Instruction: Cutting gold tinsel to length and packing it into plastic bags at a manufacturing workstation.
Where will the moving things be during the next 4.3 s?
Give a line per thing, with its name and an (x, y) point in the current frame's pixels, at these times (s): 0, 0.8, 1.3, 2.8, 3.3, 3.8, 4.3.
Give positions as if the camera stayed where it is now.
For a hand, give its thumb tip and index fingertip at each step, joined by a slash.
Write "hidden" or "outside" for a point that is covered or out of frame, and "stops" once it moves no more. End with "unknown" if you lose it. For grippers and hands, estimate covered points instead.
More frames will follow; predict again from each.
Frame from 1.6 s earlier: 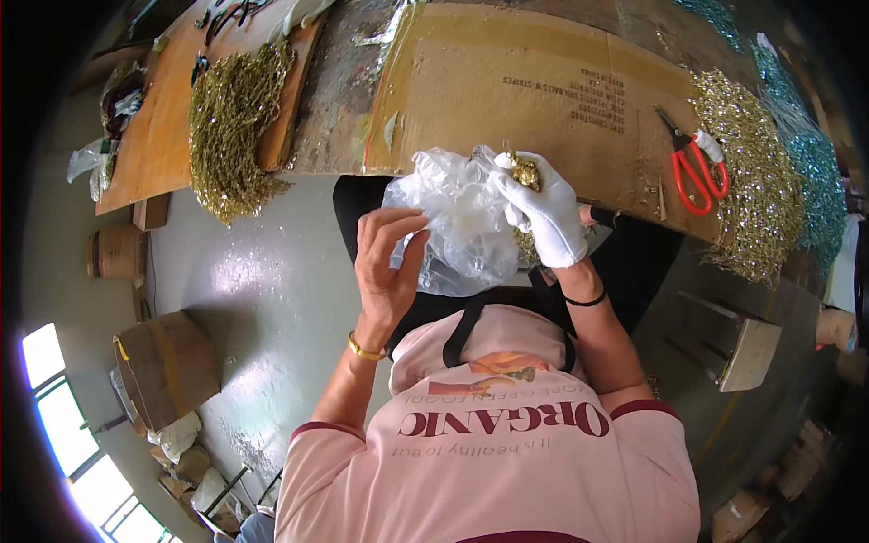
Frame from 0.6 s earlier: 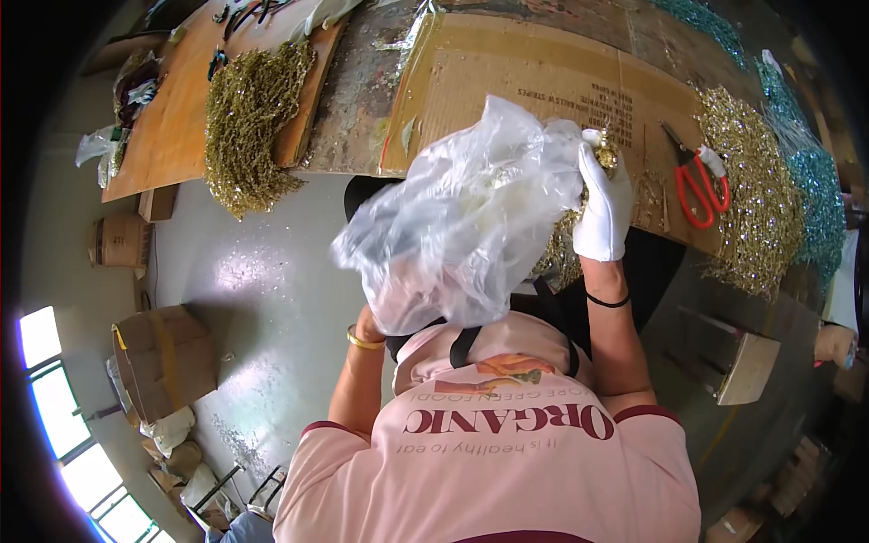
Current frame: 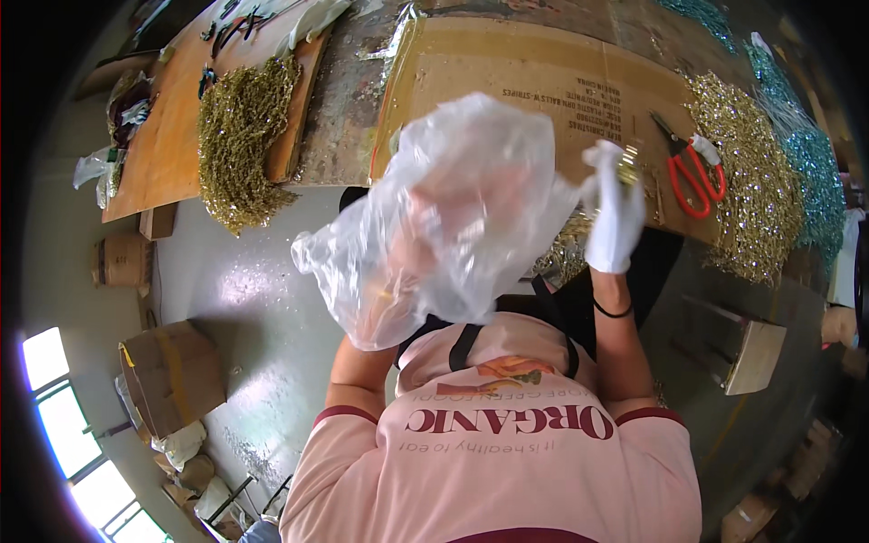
translucent white plastic bag: (441, 217) (426, 190) (464, 209) (498, 253) (498, 258) (500, 256) (482, 271)
slim bundle of gold tinsel strands: (584, 217) (521, 192) (493, 182) hidden hidden hidden (470, 196)
left hand: (422, 248)/(411, 212) (425, 229)/(395, 189) (453, 349)/(458, 326) (434, 226)/(440, 215) (440, 217)/(437, 206) (414, 194)/(413, 187) (448, 204)/(444, 196)
right hand: (598, 164)/(589, 154) (469, 238)/(462, 201) (542, 213)/(528, 184) (501, 249)/(491, 213) (545, 234)/(497, 198) (561, 271)/(542, 243) (508, 263)/(522, 158)

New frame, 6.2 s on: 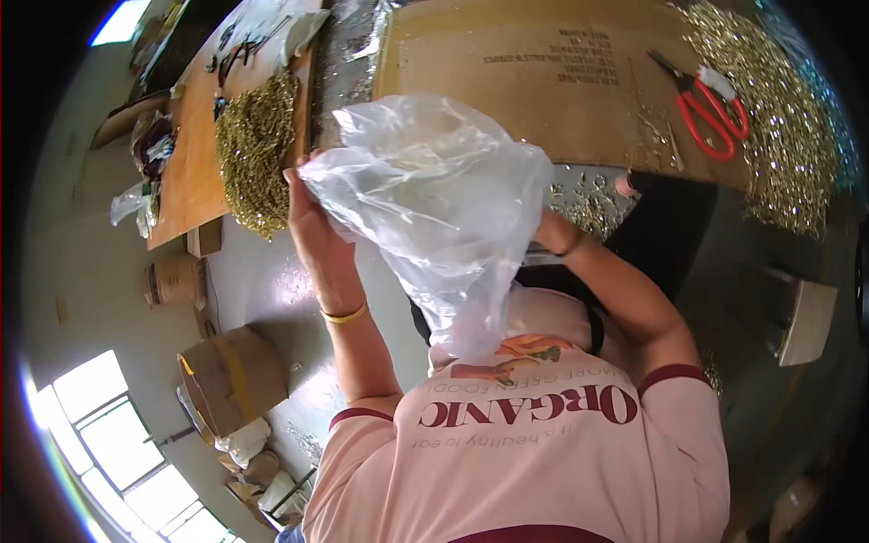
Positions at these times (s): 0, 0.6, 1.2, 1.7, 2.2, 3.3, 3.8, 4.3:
translucent white plastic bag: (441, 201) (489, 205) (441, 235) (472, 225) (459, 229) (337, 225) stops
slim bundle of gold tinsel strands: hidden hidden (506, 217) (590, 215) (694, 175) (591, 187) (571, 206) (544, 227)
left hand: (290, 171)/(315, 152) (367, 181)/(388, 176) (321, 214)/(335, 201) (362, 218)/(381, 204) (389, 260)/(396, 245) (521, 242)/(512, 184) (486, 231)/(490, 200) (513, 256)/(526, 227)
right hand: (498, 205)/(469, 187) (560, 238)/(558, 234) (518, 219)/(521, 227) (608, 214)/(587, 211) (716, 201)/(714, 201) (654, 202)/(611, 181) (662, 224)/(662, 210) (653, 142)/(665, 140)

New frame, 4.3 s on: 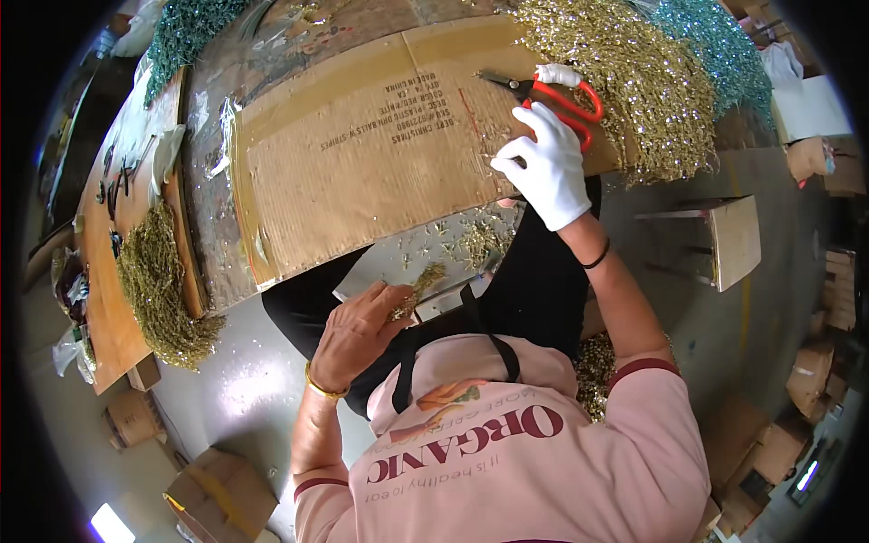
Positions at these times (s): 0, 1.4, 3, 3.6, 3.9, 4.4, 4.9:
slim bundle of gold tinsel strands: (424, 285) (399, 309) (375, 234) (359, 227) (364, 225) (386, 221) (387, 219)
left hand: (404, 322)/(406, 292) (371, 324)/(372, 317) (267, 294)/(261, 287) (265, 283)/(264, 274) (263, 278)/(261, 270) (251, 286)/(250, 278) (248, 286)/(248, 280)
right hand: (505, 161)/(515, 154) (402, 332)/(387, 314) (506, 196)/(488, 170) (508, 172)/(498, 154) (502, 177)/(492, 157) (508, 220)/(507, 192) (466, 247)/(461, 236)

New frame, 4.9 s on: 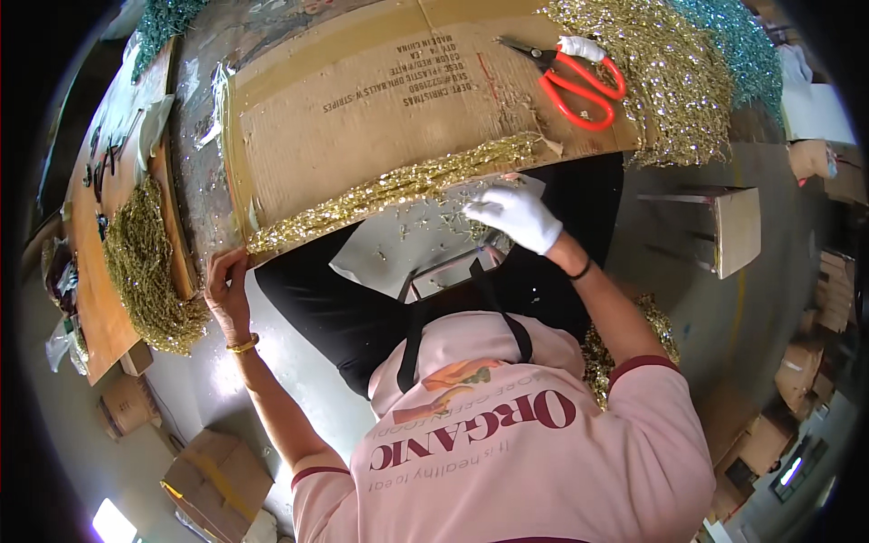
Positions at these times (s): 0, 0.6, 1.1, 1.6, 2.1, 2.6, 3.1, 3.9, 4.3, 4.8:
slim bundle of gold tinsel strands: (394, 186) (392, 186) (393, 190) (390, 186) (387, 181) (371, 195) (369, 190) (364, 196) (364, 188) (380, 168)
left hand: (243, 257)/(243, 252) (241, 256)/(240, 249) (241, 260)/(241, 253) (240, 258)/(240, 253) (240, 256)/(241, 251) (253, 252)/(246, 243) (251, 248)/(247, 240) (494, 184)/(507, 158) (514, 167)/(517, 151) (522, 156)/(523, 142)
right hand: (477, 219)/(472, 207) (463, 236)/(477, 206) (490, 229)/(481, 222) (526, 166)/(528, 144) (496, 157)/(488, 126) (522, 150)/(508, 130) (527, 140)/(519, 121) (516, 153)/(503, 127) (526, 139)/(523, 119) (535, 131)/(533, 112)

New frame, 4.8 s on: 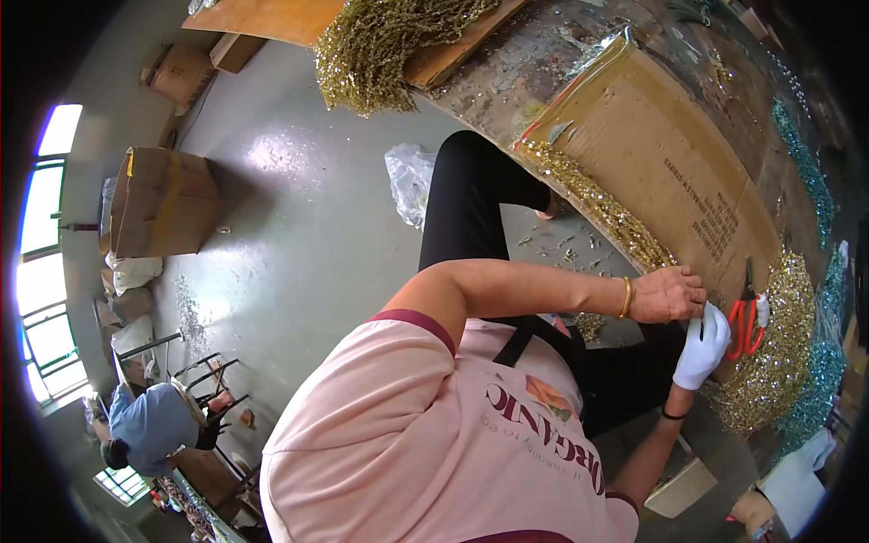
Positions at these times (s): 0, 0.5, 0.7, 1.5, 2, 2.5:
slim bundle of gold tinsel strands: (608, 210) (598, 211) (612, 222) stops
left hand: (683, 318)/(691, 313) (675, 319)/(694, 316) (522, 136)/(536, 118) (485, 127)/(502, 110) (500, 135)/(507, 129) (497, 133)/(508, 128)

